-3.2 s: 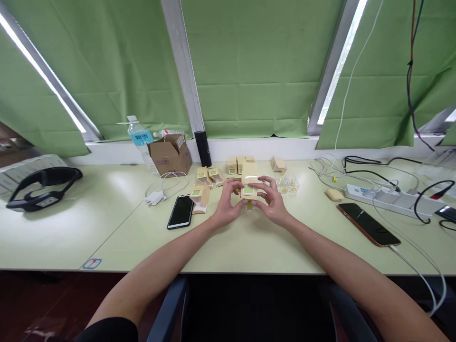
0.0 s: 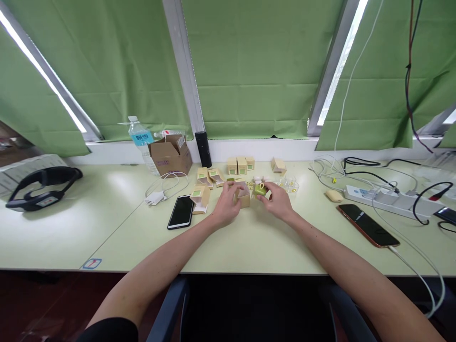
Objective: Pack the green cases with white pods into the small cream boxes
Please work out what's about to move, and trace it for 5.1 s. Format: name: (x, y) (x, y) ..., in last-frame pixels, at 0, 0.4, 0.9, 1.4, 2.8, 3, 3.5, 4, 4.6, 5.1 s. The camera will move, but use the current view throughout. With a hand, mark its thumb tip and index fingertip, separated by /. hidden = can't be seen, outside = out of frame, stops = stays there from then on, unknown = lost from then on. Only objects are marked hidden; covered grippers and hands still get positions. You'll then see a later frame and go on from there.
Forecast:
small cream box: (244, 197) (247, 206) stops
green case: (260, 189) (253, 193) (256, 189) (258, 189) (251, 201) (251, 202) (248, 203) hidden hidden hidden
left hand: (239, 200)/(243, 191) (243, 196)/(248, 196) (248, 198)/(248, 196) (240, 199)/(247, 189) (243, 201)/(249, 189) (243, 200)/(249, 189) (240, 196)/(247, 191) (247, 199)/(244, 190) (245, 200)/(246, 196) (240, 202)/(244, 197)
right hand: (258, 196)/(258, 190) (252, 200)/(250, 185) (254, 197)/(253, 183) (255, 198)/(258, 188) (252, 198)/(250, 202) (251, 197)/(249, 203) (256, 194)/(257, 186) (253, 199)/(253, 189) (252, 199)/(254, 194) (256, 199)/(255, 198)

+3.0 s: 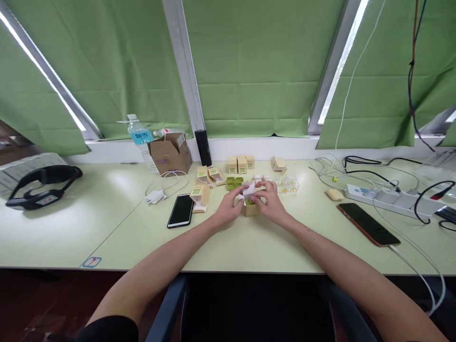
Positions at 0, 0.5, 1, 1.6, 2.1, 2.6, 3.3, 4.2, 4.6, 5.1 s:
left hand: (243, 199)/(249, 188) (241, 195)/(247, 190) (247, 198)/(245, 189) (245, 199)/(246, 195) (240, 201)/(244, 196) (245, 201)/(244, 202) (244, 203)/(244, 204) (239, 206)/(244, 210) (234, 200)/(243, 196) (240, 206)/(248, 208)
right hand: (251, 196)/(249, 201) (256, 193)/(257, 185) (253, 198)/(253, 187) (252, 198)/(254, 193) (256, 198)/(255, 197) (256, 202)/(255, 203) (256, 203)/(255, 206) (257, 205)/(258, 212) (258, 211)/(261, 217) (263, 196)/(256, 198)

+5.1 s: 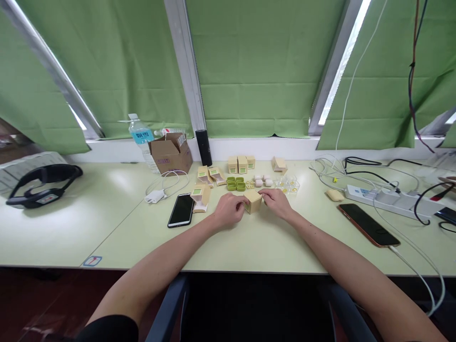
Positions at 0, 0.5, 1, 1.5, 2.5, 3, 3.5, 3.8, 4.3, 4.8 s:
small cream box: (252, 201) (254, 198) (253, 198) (261, 160) (252, 166) stops
green case: (241, 187) (241, 187) (241, 187) (241, 187) (241, 187) (241, 187) (241, 187) (241, 187) (243, 192) (245, 205)
left hand: (240, 206)/(249, 208) (245, 217)/(257, 215) (246, 217)/(257, 218) (246, 217)/(257, 217) (247, 218)/(257, 216) (248, 218)/(257, 217) (246, 208)/(251, 208) (239, 198)/(241, 191) (244, 204)/(247, 206) (237, 207)/(250, 203)
right hand: (263, 196)/(256, 198) (264, 202)/(254, 190) (255, 204)/(255, 191) (262, 168)/(262, 160) (260, 175)/(255, 172) (261, 172)/(257, 170) (258, 200)/(255, 198) stops

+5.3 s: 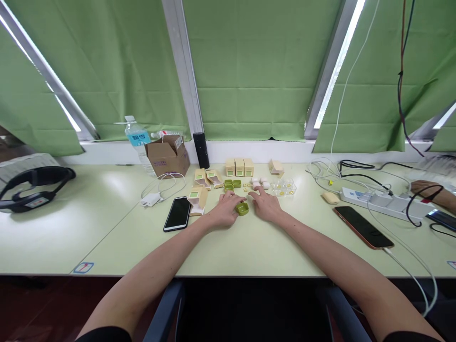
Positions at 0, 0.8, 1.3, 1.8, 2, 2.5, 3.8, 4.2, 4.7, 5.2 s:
green case: (242, 208) (242, 200) (241, 195) (243, 197) (244, 198) (245, 200) (247, 203) (245, 196) stops
small gold ring fitting: hidden (257, 193) (254, 196) (248, 195) (247, 196) (247, 199) hidden (247, 196) hidden hidden
left hand: (237, 213)/(248, 202) (242, 207)/(243, 197) (241, 202)/(242, 191) (243, 204)/(245, 193) (244, 205)/(245, 193) (247, 206)/(247, 194) (250, 212)/(250, 197) (248, 204)/(246, 190) stops
right hand: (256, 202)/(249, 196) (260, 196)/(256, 192) (255, 191)/(255, 193) (252, 196)/(247, 198) (251, 197)/(246, 199) (253, 199)/(246, 201) (251, 201)/(249, 205) (254, 199)/(250, 196) (249, 202)/(247, 199) (250, 201)/(245, 199)

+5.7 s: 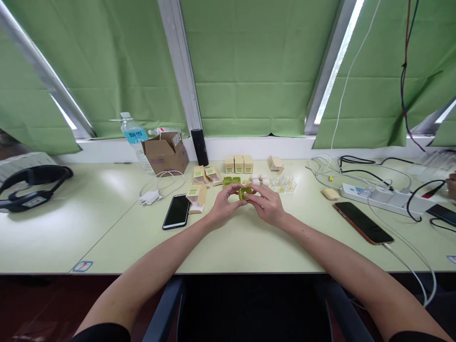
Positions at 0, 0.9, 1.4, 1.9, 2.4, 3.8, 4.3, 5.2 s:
green case: (246, 193) (246, 192) (246, 194) (246, 194) (245, 193) (245, 193) (245, 193) (238, 187)
left hand: (248, 201)/(244, 188) (248, 201)/(244, 187) (249, 202)/(245, 187) (249, 202)/(245, 187) (248, 202)/(244, 188) (249, 201)/(245, 187) (249, 201)/(244, 187) (242, 193)/(236, 183)
right hand: (250, 199)/(242, 197) (250, 198)/(244, 199) (250, 199)/(245, 197) (250, 199)/(244, 197) (251, 198)/(244, 197) (251, 199)/(244, 197) (251, 198)/(243, 198) (273, 182)/(270, 175)

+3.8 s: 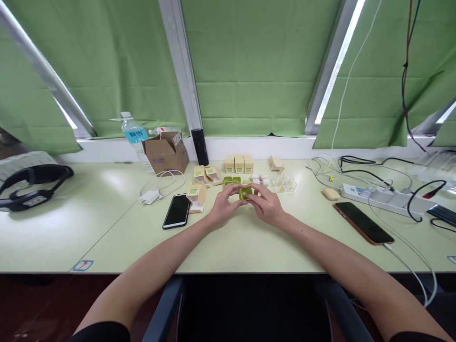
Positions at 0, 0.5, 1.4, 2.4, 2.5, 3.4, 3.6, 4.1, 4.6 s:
white pod: (265, 181) (265, 181) (265, 181) (267, 179) (266, 176) (249, 191) (249, 192) (248, 192) (245, 191)
left hand: (249, 201)/(245, 187) (249, 201)/(244, 187) (242, 193)/(236, 183) (245, 200)/(244, 188) (244, 199)/(243, 187) (246, 199)/(244, 187) (246, 200)/(244, 187) (246, 199)/(246, 183) (245, 192)/(245, 182)
right hand: (251, 199)/(244, 197) (251, 198)/(243, 198) (273, 182)/(270, 175) (270, 182)/(264, 176) (267, 181)/(264, 174) (245, 195)/(247, 189) (245, 195)/(247, 190) (244, 196)/(250, 190) (246, 201)/(244, 188)

